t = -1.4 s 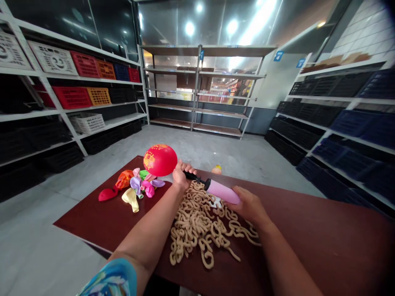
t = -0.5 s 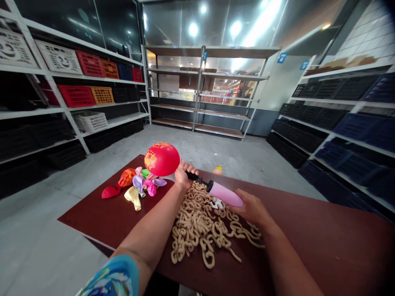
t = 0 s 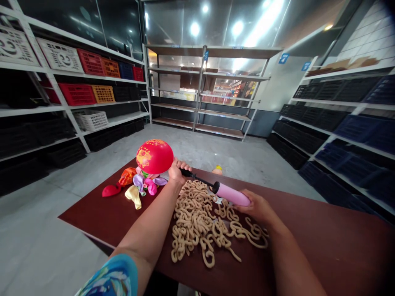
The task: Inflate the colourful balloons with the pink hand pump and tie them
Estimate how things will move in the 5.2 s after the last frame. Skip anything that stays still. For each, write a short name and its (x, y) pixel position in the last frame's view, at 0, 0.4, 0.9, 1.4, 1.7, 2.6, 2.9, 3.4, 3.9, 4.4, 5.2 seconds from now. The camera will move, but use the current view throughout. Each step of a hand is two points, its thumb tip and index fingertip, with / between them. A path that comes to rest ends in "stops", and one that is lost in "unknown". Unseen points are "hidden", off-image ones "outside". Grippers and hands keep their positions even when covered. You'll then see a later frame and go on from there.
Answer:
red balloon with gold print: (155, 156) (158, 160) (153, 156) (168, 153) (153, 153) (151, 152) (154, 157) (153, 151) (165, 157) (150, 157) (174, 161)
pink hand pump: (225, 192) (221, 191) (225, 191) (217, 190) (223, 190) (222, 189) (226, 191) (221, 188) (219, 188) (226, 190) (229, 197)
left hand: (178, 157)/(178, 168) (181, 158)/(181, 169) (177, 157)/(177, 168) (190, 159)/(189, 172) (178, 155)/(179, 168) (176, 155)/(177, 168) (179, 157)/(180, 169) (179, 155)/(180, 168) (190, 160)/(191, 173) (176, 156)/(177, 168) (202, 164)/(205, 179)
right hand: (238, 206)/(237, 199) (232, 204)/(233, 196) (238, 205)/(237, 196) (227, 206)/(229, 197) (236, 205)/(234, 196) (235, 205)/(234, 195) (237, 204)/(237, 194) (233, 203)/(233, 193) (230, 203)/(231, 193) (239, 203)/(238, 193) (222, 201)/(223, 182)

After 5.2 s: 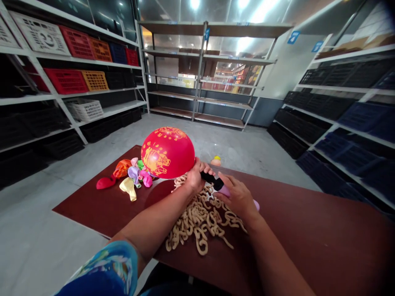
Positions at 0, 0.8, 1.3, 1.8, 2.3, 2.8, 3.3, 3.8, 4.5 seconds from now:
red balloon with gold print: (168, 153) (182, 138) (208, 140) (249, 162) (281, 167) (296, 167) (256, 151) (163, 134) (197, 141)
pink hand pump: (225, 189) (288, 230) (292, 239) (269, 229) stops
short piece of beige rope: hidden hidden hidden hidden hidden hidden hidden (196, 201) (203, 189)
left hand: (198, 156)/(200, 171) (204, 158)/(201, 170) (212, 172)/(209, 179) (226, 194)/(224, 195) (234, 198)/(229, 204) (234, 186)/(231, 195) (205, 157)/(204, 161) (173, 157)/(173, 162) (195, 169)/(196, 173)
right hand: (217, 193)/(220, 174) (247, 195)/(252, 194) (239, 189)/(253, 184) unknown

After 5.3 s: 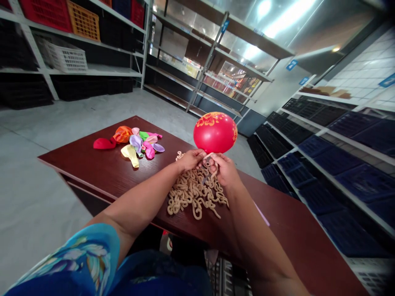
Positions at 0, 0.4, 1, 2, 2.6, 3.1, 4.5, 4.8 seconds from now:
red balloon with gold print: (215, 133) (214, 128) (213, 132) (227, 130) (224, 138) (215, 142) (215, 136) (216, 137)
short piece of beige rope: (210, 160) (208, 155) (191, 146) (205, 159) (205, 158) (207, 161) stops
left hand: (207, 154)/(206, 159) (203, 153)/(203, 157) (202, 147)/(197, 150) (207, 156)/(205, 155) (203, 153)/(203, 159) (205, 157)/(204, 163) stops
right hand: (213, 155)/(212, 157) (205, 143)/(205, 143) (196, 146)/(192, 152) (209, 159)/(206, 160) (210, 161)/(206, 161) (210, 161)/(209, 160) stops

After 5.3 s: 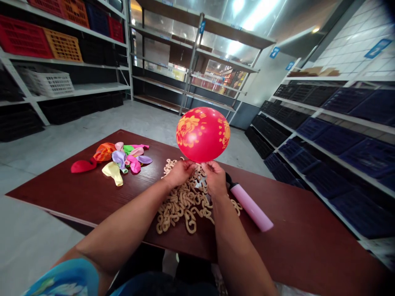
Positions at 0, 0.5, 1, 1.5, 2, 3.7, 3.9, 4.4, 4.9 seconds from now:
red balloon with gold print: (203, 135) (201, 135) (200, 140) (206, 137) (214, 136) hidden hidden hidden hidden
pale yellow balloon: (112, 172) (112, 172) (112, 172) (112, 172) (112, 172) (154, 156) (165, 150) (176, 155) (194, 166)
left hand: (198, 165)/(196, 172) (208, 171)/(204, 174) (206, 175)/(202, 176) (195, 169)/(197, 168) (195, 170)/(197, 162) (189, 161)/(187, 162) (185, 164)/(190, 161) (185, 154)/(191, 154) (189, 156)/(206, 173)

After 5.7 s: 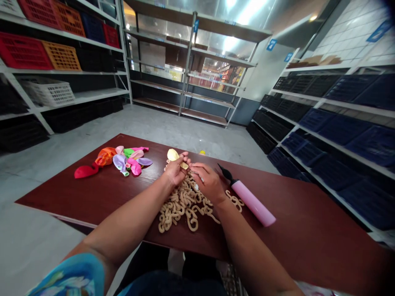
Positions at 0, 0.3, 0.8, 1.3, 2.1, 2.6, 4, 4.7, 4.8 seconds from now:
pink hand pump: (248, 197) (242, 194) (241, 184) (203, 173) (193, 171) stops
pale yellow balloon: (173, 155) (163, 151) (155, 153) (149, 154) (149, 154) (163, 153) (143, 156) (141, 143) (141, 141)
left hand: (185, 156)/(186, 153) (173, 148)/(176, 148) (169, 150)/(166, 148) (160, 148)/(159, 144) (159, 147)/(159, 147) (159, 144)/(166, 146) (146, 140)/(153, 152) (156, 140)/(165, 149) (158, 141)/(168, 146)
right hand: (196, 174)/(190, 170) (228, 170)/(229, 165) (241, 194)/(245, 187) (206, 183)/(205, 169) (196, 181)/(196, 167) (197, 181)/(198, 167) (202, 181)/(203, 174) (197, 184)/(204, 177) (196, 185)/(204, 177)

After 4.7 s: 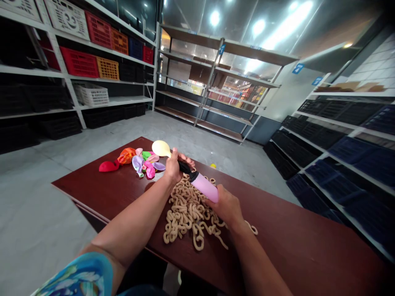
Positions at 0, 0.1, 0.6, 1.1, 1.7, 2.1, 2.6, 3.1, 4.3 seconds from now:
pale yellow balloon: (160, 148) (161, 147) (144, 145) (159, 142) (148, 141) (160, 142) (146, 138) (160, 141) (156, 140)
left hand: (175, 148)/(181, 157) (176, 148)/(185, 155) (164, 143)/(166, 152) (178, 149)/(179, 145) (169, 150)/(167, 151) (179, 156)/(174, 157) (169, 151)/(164, 151) (180, 157)/(176, 158) (178, 156)/(174, 157)
right hand: (207, 199)/(216, 192) (206, 199)/(215, 192) (222, 197)/(227, 193) (218, 195)/(222, 192) (221, 195)/(226, 192) (215, 198)/(221, 193) (218, 197)/(223, 193) (213, 198)/(217, 193) (213, 197)/(219, 192)

